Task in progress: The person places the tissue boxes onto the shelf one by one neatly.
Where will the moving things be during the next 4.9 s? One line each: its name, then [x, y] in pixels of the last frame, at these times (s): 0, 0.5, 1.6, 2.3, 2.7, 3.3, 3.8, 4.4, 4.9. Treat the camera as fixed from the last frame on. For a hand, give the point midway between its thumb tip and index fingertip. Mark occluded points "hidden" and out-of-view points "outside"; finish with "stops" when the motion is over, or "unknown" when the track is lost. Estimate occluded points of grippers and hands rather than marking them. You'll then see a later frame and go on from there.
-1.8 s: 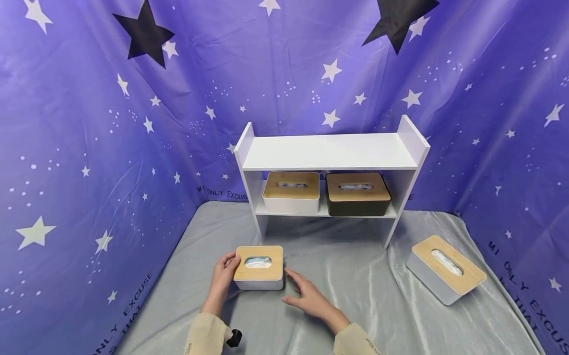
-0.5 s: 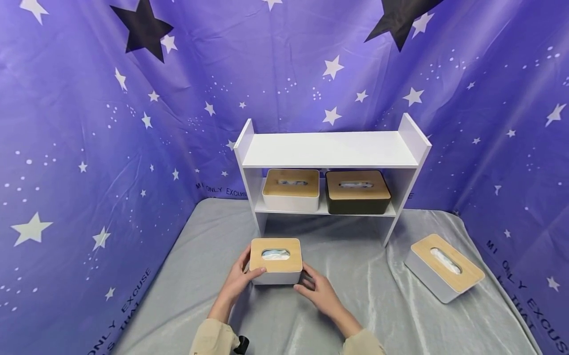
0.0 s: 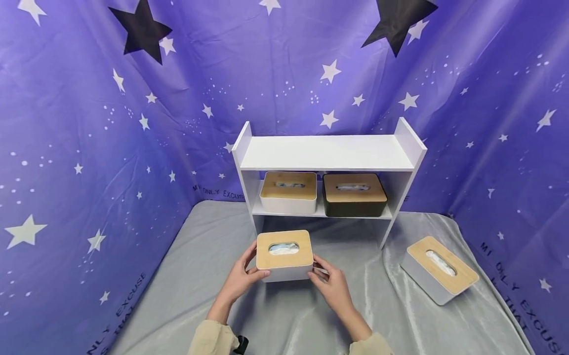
white tissue box with wooden lid: [284, 256] [290, 235] [301, 186] [300, 152] [300, 146] [292, 139] [287, 137] stops
left hand: [267, 255] [269, 234] [275, 179] [275, 144] [275, 139] [268, 133] [264, 134] [263, 146] [274, 171]
right hand: [314, 264] [322, 246] [341, 193] [337, 158] [334, 149] [324, 143] [317, 143] [322, 156] [334, 174]

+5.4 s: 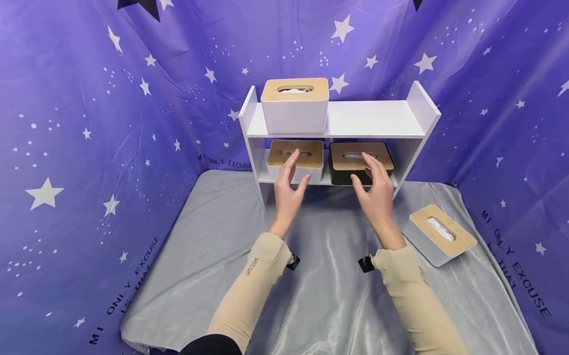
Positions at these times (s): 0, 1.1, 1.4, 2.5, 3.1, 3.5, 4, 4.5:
gray tissue box with wooden lid: [439, 235] [439, 235] [439, 235] [440, 236] [422, 240] [403, 237] [392, 232] [388, 231]
left hand: [307, 163] [358, 198] [355, 203] [346, 213] [345, 215] [347, 216] [357, 222] [365, 225]
right hand: [364, 164] [425, 201] [449, 212] [468, 245] [450, 249] [432, 242] [422, 236] [418, 234]

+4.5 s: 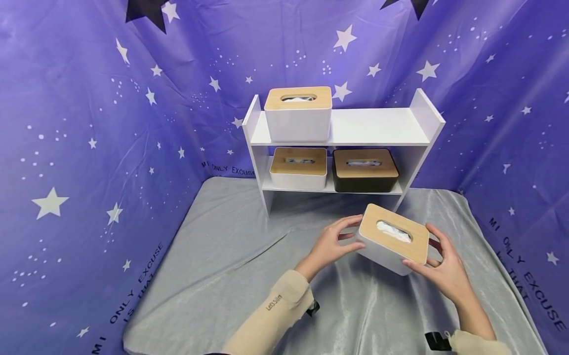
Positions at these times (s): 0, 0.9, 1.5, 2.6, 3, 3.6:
gray tissue box with wooden lid: [392, 240] [394, 210] [395, 170] [391, 132] [391, 130] [390, 121]
left hand: [369, 232] [367, 209] [361, 171] [361, 135] [358, 134] [363, 136]
right hand: [423, 242] [428, 221] [436, 176] [430, 132] [430, 127] [433, 124]

